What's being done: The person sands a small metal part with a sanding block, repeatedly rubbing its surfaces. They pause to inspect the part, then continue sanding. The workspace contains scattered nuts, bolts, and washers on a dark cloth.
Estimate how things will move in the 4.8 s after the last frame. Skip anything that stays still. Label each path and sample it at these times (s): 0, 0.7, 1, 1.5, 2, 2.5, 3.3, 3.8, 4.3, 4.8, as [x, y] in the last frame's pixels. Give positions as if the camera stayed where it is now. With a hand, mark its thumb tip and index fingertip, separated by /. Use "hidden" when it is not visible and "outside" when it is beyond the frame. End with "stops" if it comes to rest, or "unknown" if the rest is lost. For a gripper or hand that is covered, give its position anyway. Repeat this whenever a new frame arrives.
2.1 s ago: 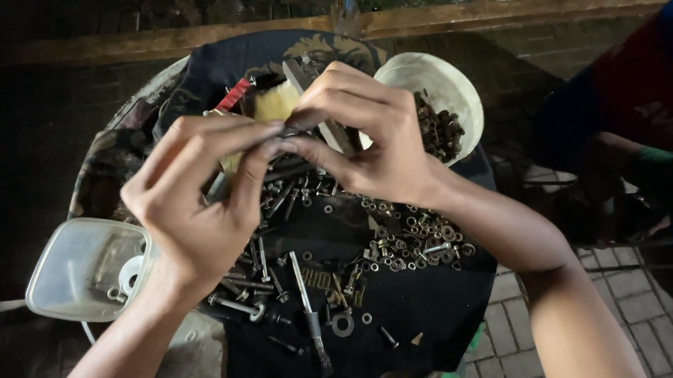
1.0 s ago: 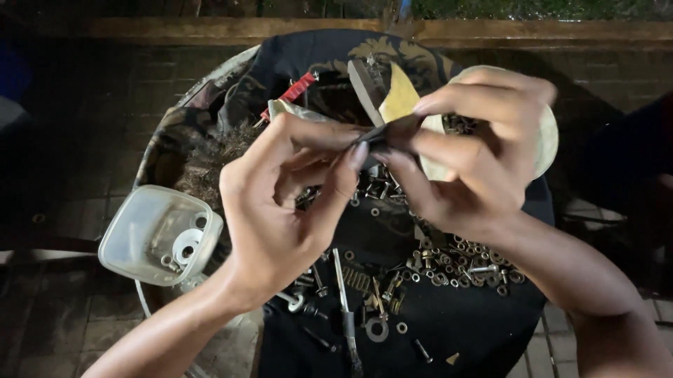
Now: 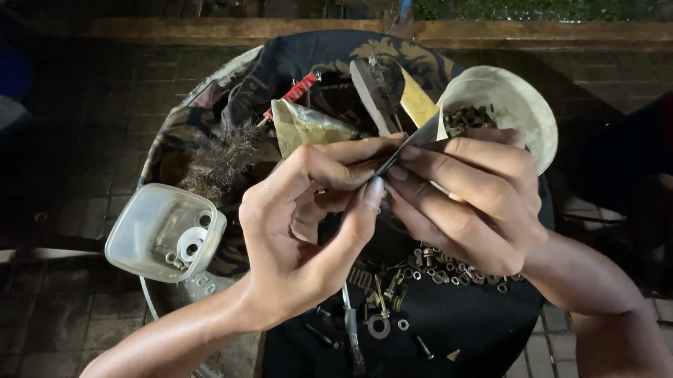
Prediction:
folded grey sandpaper with yellow backing: [410, 141] [403, 134] [389, 135] [366, 125] [397, 186] [411, 193] [375, 126] [373, 131] [386, 166] [389, 163]
small dark metal washer: hidden [404, 144] [393, 134] hidden hidden hidden hidden hidden hidden hidden
left hand: [375, 191]/[363, 193] [371, 182]/[360, 180] [360, 163]/[348, 163] [343, 125]/[338, 139] [384, 163]/[371, 172] [392, 175]/[395, 187] [347, 130]/[339, 136] [347, 136]/[344, 162] [345, 176]/[338, 195] [363, 165]/[356, 182]
right hand: [392, 177]/[400, 177] [400, 166]/[419, 136] [411, 132]/[400, 131] [381, 159]/[392, 153] [470, 228]/[471, 233] [445, 258]/[454, 248] [477, 158]/[495, 160] [458, 230]/[447, 207] [444, 243]/[436, 233] [433, 246]/[437, 230]

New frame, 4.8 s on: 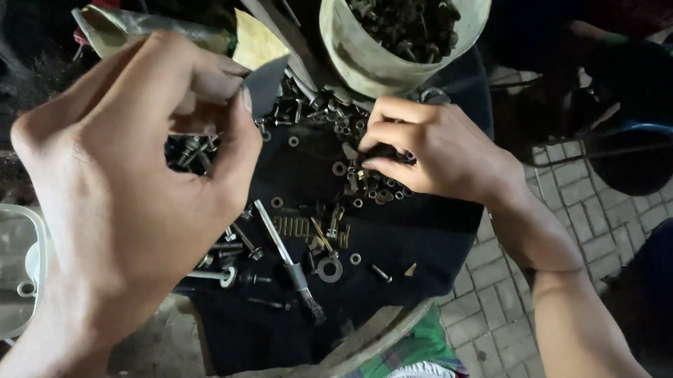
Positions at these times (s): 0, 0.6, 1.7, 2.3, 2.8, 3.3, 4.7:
folded grey sandpaper with yellow backing: [263, 84] [243, 58] [254, 56] [264, 76] [271, 122] [275, 99] [277, 107]
left hand: [225, 96]/[219, 127] [202, 62]/[182, 85] [162, 125]/[185, 132] [180, 112]/[196, 124] [215, 88]/[226, 103] [223, 96]/[231, 109] [224, 111]/[229, 124]
right hand: [367, 170]/[367, 151] [377, 131]/[374, 125] [368, 158]/[367, 150] [407, 121]/[421, 123] [427, 134]/[428, 139] [394, 141]/[396, 133] [459, 129]/[459, 131]

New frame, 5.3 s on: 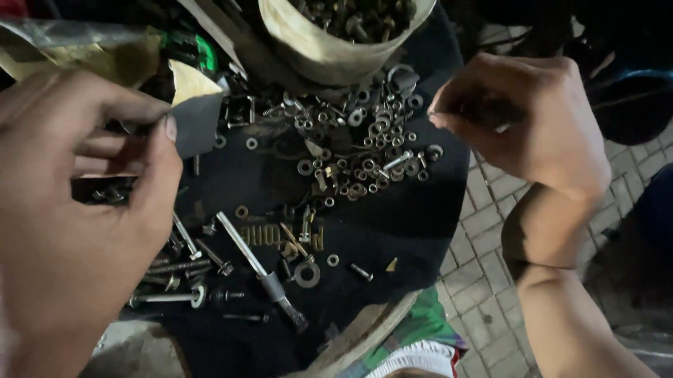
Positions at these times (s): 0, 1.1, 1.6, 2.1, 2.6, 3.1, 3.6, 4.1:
folded grey sandpaper with yellow backing: [196, 118] hidden outside outside outside hidden hidden hidden
tarnished flat metal washer: [433, 111] [66, 36] [31, 41] [32, 50] [18, 11] outside outside outside
left hand: [134, 132]/[147, 142] outside outside outside [24, 140]/outside outside unknown
right hand: [428, 117]/[439, 114] [97, 50]/outside [113, 95]/[81, 55] [93, 111]/[77, 81] [63, 64]/[54, 34] [77, 53]/[55, 39] [64, 13]/outside [53, 108]/outside

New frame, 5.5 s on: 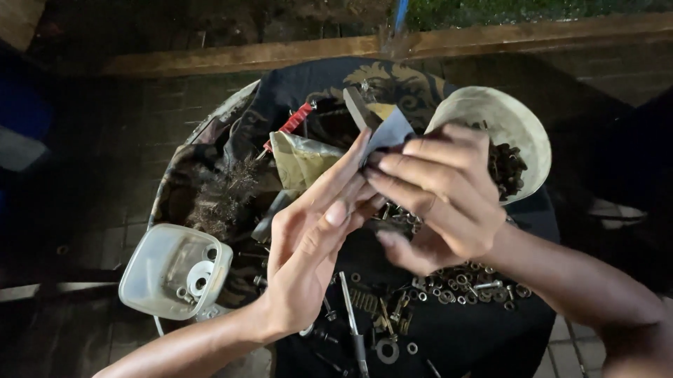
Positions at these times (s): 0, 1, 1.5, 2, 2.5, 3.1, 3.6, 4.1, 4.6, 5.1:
folded grey sandpaper with yellow backing: [387, 136] [386, 142] [387, 149] [384, 152] [386, 161] [385, 146] [368, 150] [358, 155] [364, 160] [371, 158]
left hand: [343, 210]/[359, 138] [346, 228]/[358, 147] [350, 232]/[364, 148] [350, 229]/[362, 146] [351, 235]/[365, 148] [344, 228]/[359, 143] [342, 218]/[366, 138] [348, 225]/[356, 136] [340, 227]/[355, 137] [337, 223]/[357, 138]
right hand: [384, 228]/[381, 177] [390, 232]/[389, 180] [396, 224]/[390, 172] [392, 219]/[389, 171] [395, 227]/[396, 176] [396, 227]/[396, 186] [389, 211]/[388, 165] [387, 205]/[382, 158] [386, 224]/[386, 172] [381, 234]/[378, 172]

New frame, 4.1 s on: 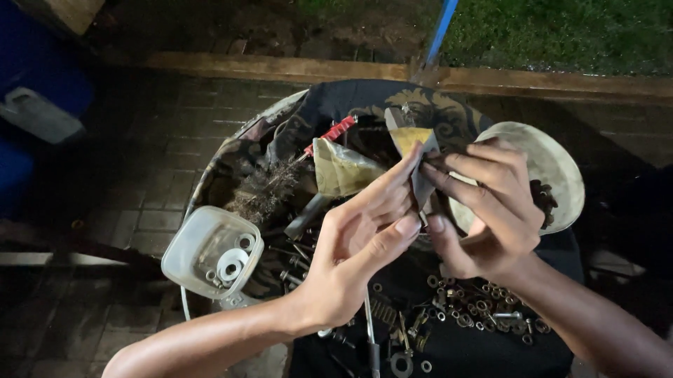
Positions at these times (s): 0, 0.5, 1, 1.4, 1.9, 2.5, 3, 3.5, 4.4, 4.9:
folded grey sandpaper with yellow backing: [423, 164] [429, 169] [435, 168] [443, 160] [428, 172] [427, 165] [421, 166] [418, 175] [433, 173] [432, 179]
left hand: [410, 223]/[417, 148] [406, 223]/[417, 149] [405, 219]/[418, 151] [406, 217]/[418, 152] [404, 216]/[413, 158] [396, 215]/[403, 150] [398, 217]/[409, 149] [399, 219]/[411, 151] [402, 225]/[417, 154] [408, 230]/[416, 152]
right hand: [435, 215]/[431, 172] [425, 235]/[431, 187] [424, 241]/[426, 185] [411, 254]/[421, 194] [420, 249]/[426, 189] [406, 277]/[411, 199] [410, 279]/[422, 197] [417, 283]/[427, 195] [418, 303]/[421, 214] [412, 310]/[418, 214]

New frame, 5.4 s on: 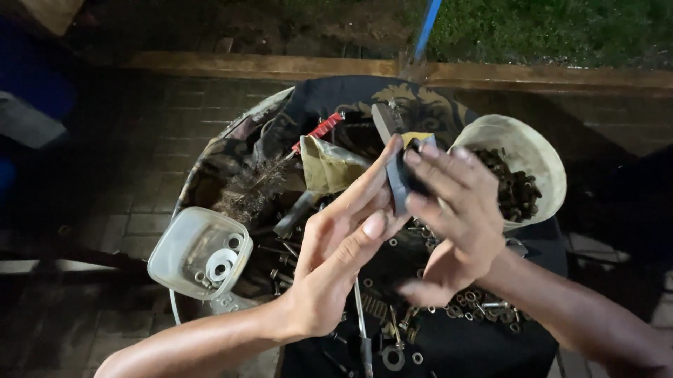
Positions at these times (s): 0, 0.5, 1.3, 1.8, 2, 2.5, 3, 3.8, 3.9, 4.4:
folded grey sandpaper with yellow backing: [405, 170] [405, 169] [407, 155] [401, 165] [404, 158] [393, 168] [393, 179] [395, 177] [399, 171] [398, 171]
tarnished flat metal washer: [413, 147] hidden hidden hidden hidden [398, 166] hidden hidden hidden hidden
left hand: [376, 223]/[390, 143] [384, 225]/[393, 140] [386, 204]/[380, 137] [395, 202]/[389, 135] [394, 207]/[387, 139] [382, 201]/[373, 159] [375, 195]/[387, 159] [396, 211]/[390, 153] stops
right hand: [399, 302]/[398, 209] [399, 294]/[408, 200] [392, 296]/[389, 212] [413, 281]/[408, 192] [404, 293]/[408, 201] [402, 307]/[392, 224] [405, 286]/[408, 186] [407, 305]/[404, 205] [404, 312]/[403, 214] [407, 311]/[403, 214]

